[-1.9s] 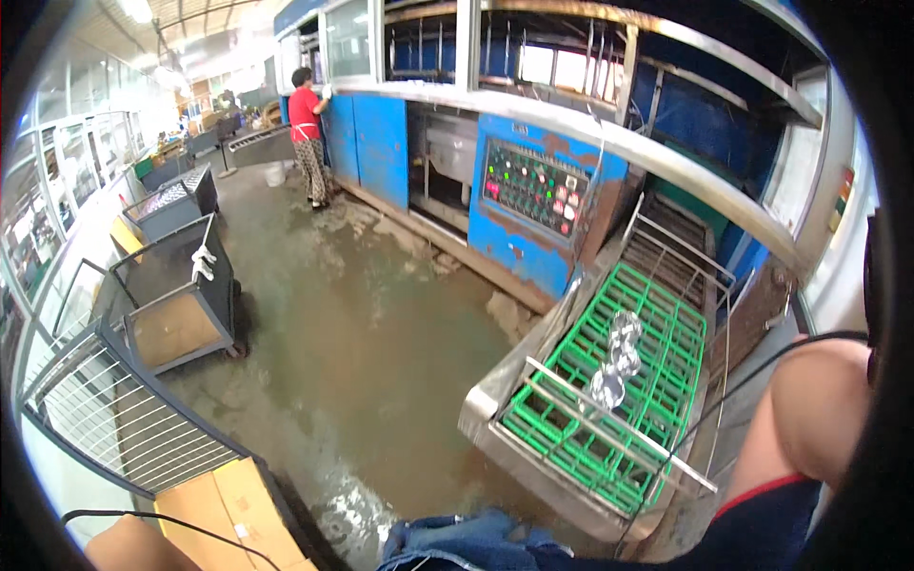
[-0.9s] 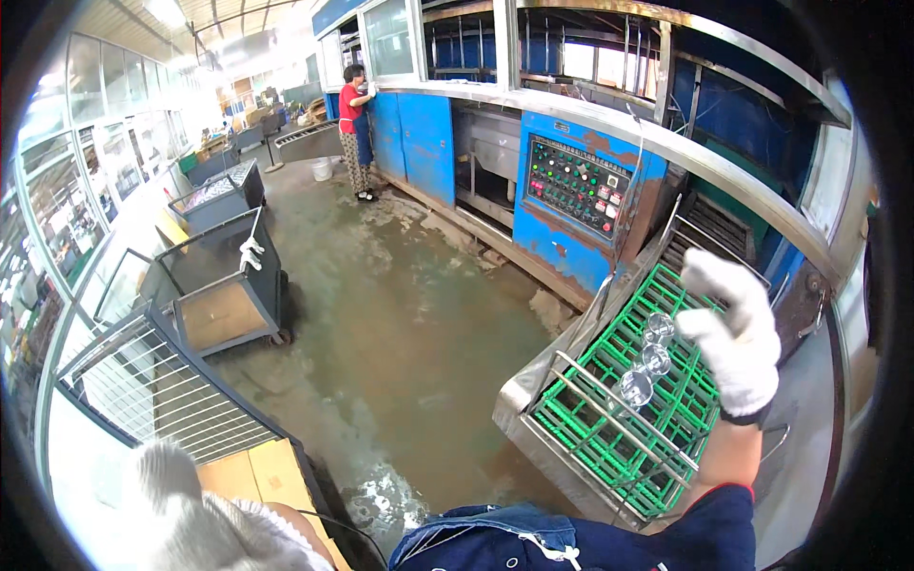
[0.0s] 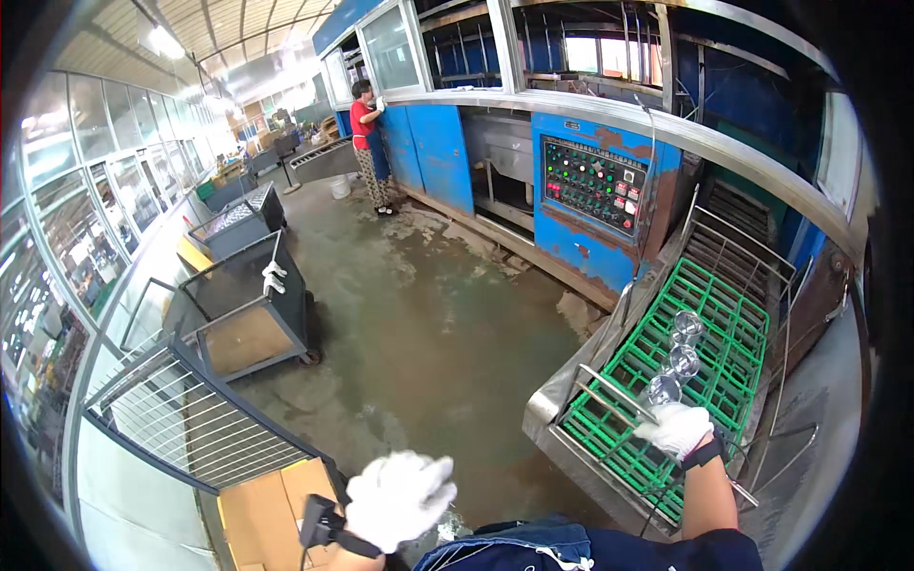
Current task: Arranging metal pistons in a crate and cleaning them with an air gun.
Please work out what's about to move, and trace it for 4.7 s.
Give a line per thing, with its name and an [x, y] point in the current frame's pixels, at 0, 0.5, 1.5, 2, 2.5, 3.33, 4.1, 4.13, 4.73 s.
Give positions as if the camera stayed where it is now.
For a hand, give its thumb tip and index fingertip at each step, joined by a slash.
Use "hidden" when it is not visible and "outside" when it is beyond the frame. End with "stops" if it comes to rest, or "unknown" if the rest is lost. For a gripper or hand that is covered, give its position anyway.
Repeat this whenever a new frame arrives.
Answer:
pair of shiny metal pistons: [673, 377] [673, 377] [673, 377] [673, 377] [671, 380] [683, 373] [690, 370] [687, 370] [694, 357]
shiny metal piston: [687, 328] [687, 328] [687, 328] [687, 328] [687, 328] [689, 324] [699, 305] [699, 300] [736, 335]
left hand: [449, 492]/[446, 470] [448, 524]/[436, 514] [429, 532]/[421, 518] [470, 535]/[459, 527] [525, 451]/[507, 449] [692, 347]/[681, 332] [693, 323]/[688, 319] [699, 321]/[693, 316] [735, 345]/[722, 335]
right hand: [636, 434]/[650, 423] [642, 427]/[651, 422] [731, 359]/[740, 327] [655, 406]/[652, 363] [651, 397]/[659, 380] [648, 396]/[652, 392] [649, 400]/[653, 397] [651, 400]/[655, 398] [647, 382]/[652, 370]

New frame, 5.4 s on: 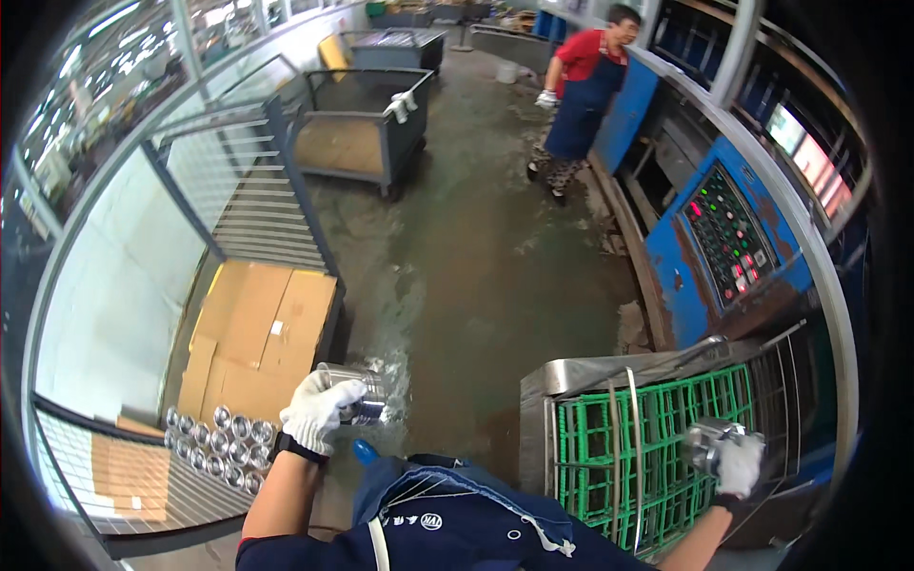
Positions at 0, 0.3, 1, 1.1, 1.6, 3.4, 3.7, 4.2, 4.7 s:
pair of shiny metal pistons: [717, 445] [761, 409] [386, 324] [361, 330] [310, 315] [193, 403] [182, 444] stops
shiny metal piston: [354, 395] [281, 406] [236, 452] [234, 447] [226, 406] [211, 416] [211, 416] [211, 416] hidden
left hand: [358, 388]/[362, 379] [295, 402]/[300, 397] [243, 450]/[243, 442] [241, 445]/[241, 438] [230, 404]/[234, 409] [292, 412]/[289, 425] [301, 412]/[304, 426] [287, 419]/[291, 434] [299, 417]/[296, 423]
right hand: [725, 446]/[733, 445] [790, 393]/[802, 361] [462, 319]/[479, 301] [432, 327]/[448, 307] [340, 331]/[351, 320] [199, 405]/[196, 409] [244, 392]/[240, 388] [313, 347]/[319, 349] [432, 395]/[445, 404]

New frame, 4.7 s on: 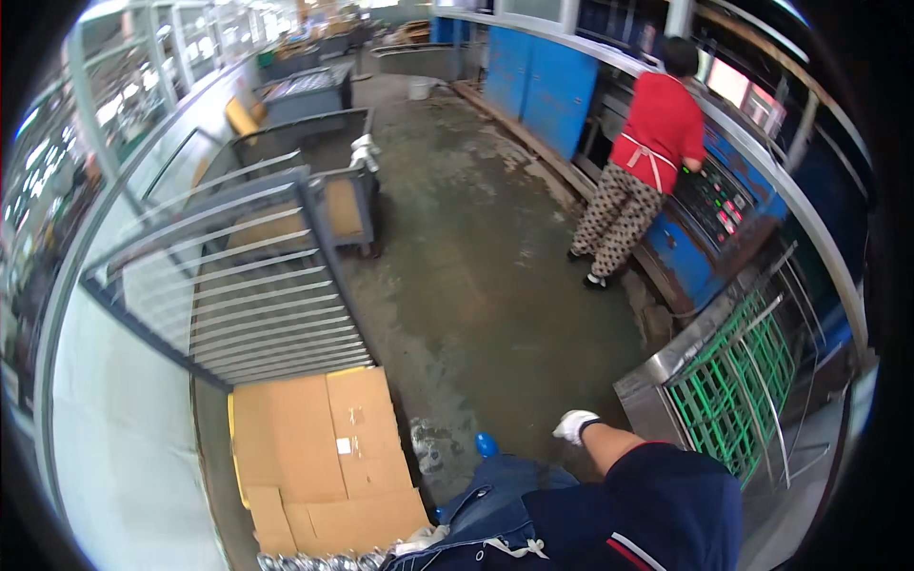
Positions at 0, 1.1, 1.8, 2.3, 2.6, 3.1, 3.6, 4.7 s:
green grid basket with steel frame: [731, 393] [731, 393] [760, 320] [784, 338] [788, 308] [746, 249] [729, 255] [726, 226]
left hand: [447, 527]/[439, 533] [557, 295]/[549, 296] [638, 286]/[627, 286] [670, 294]/[665, 297] [696, 287]/[692, 291] [750, 258]/[747, 272] [701, 241]/[683, 235] [654, 253]/[646, 250]
right hand: [556, 437]/[565, 438] [668, 332]/[670, 348] [716, 349]/[718, 366] [725, 343]/[712, 343] [734, 329]/[717, 324] [690, 306]/[672, 300] [650, 336]/[635, 354] [793, 258]/[800, 281]

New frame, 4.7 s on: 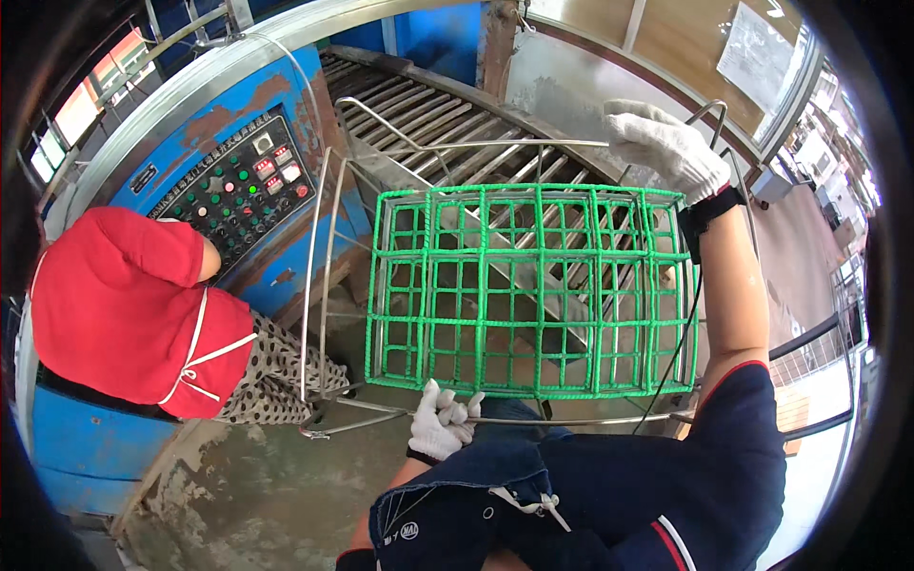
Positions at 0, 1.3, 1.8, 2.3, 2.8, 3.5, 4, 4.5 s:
green grid basket with steel frame: [528, 285] [590, 309] [588, 320] [593, 287] [502, 287] [486, 337] [467, 375] [420, 471]
left hand: [426, 381]/[441, 406] [452, 342]/[472, 378] [466, 342]/[471, 386] [470, 346]/[493, 400] [431, 372]/[455, 397] [432, 429]/[451, 438] [449, 458]/[469, 458] [418, 543]/[440, 542]
right hand: [616, 125]/[607, 114] [698, 471]/[690, 456] [655, 570]/[664, 556] [668, 156]/[660, 127] [546, 157]/[560, 155] [564, 224]/[561, 222] [555, 244]/[556, 238] [526, 301]/[505, 291]

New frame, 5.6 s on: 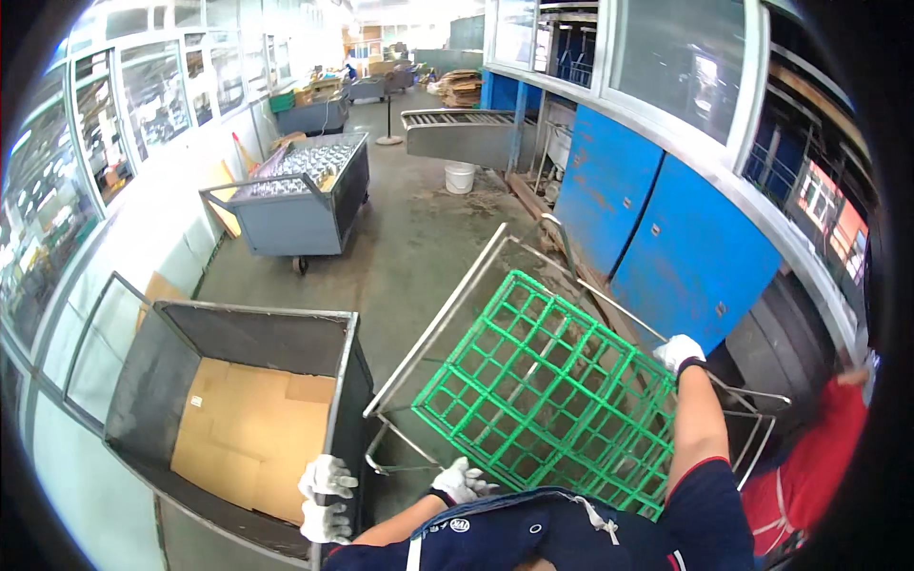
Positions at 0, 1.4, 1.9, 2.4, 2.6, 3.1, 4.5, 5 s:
green grid basket with steel frame: [550, 393] [461, 187] [448, 163] [432, 148] [429, 145] [427, 141] [433, 113] [435, 116]
left hand: [463, 457]/[475, 469] [423, 230]/[427, 231] [419, 195]/[424, 196] [409, 177]/[413, 176] [406, 172]/[411, 171] [412, 158]/[412, 160] [417, 106]/[419, 108] [422, 105]/[426, 107]
right hand: [657, 353]/[668, 352] [503, 144]/[512, 146] [478, 122]/[486, 123] [456, 109]/[462, 110] [451, 108]/[456, 109] [444, 107]/[448, 110] [461, 106]/[463, 108] [461, 104]/[464, 105]

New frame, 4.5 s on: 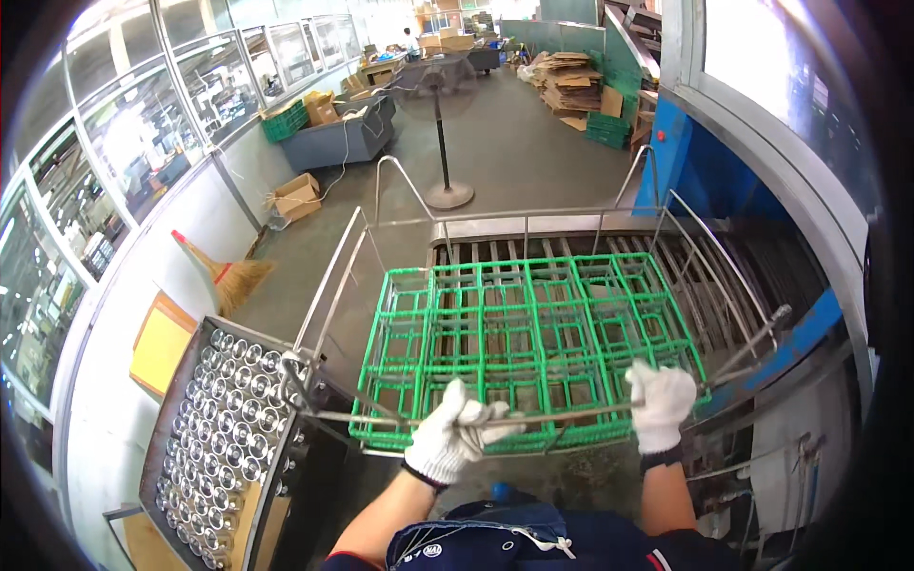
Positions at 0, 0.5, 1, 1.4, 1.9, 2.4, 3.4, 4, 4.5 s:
green grid basket with steel frame: [521, 343] [524, 302] [532, 303] [532, 291] [520, 307] stops
pair of shiny metal pistons: [260, 474] [260, 474] [260, 474] [260, 474] [260, 474] [260, 474] [285, 481] [249, 487] [276, 522]
left hand: [454, 383]/[462, 416] [481, 312]/[498, 315] [487, 316]/[500, 319] [476, 336]/[488, 333] [460, 420]/[469, 430] [304, 558]/[320, 560] outside [235, 532]/[222, 519] [252, 534]/[248, 529]
right hand: [636, 372]/[640, 377] [623, 298]/[628, 300] [625, 314]/[620, 317] [609, 336]/[609, 334] [564, 358]/[571, 331] [318, 494]/[308, 470] [285, 489]/[288, 486] [252, 490]/[256, 485] [277, 520]/[287, 510]

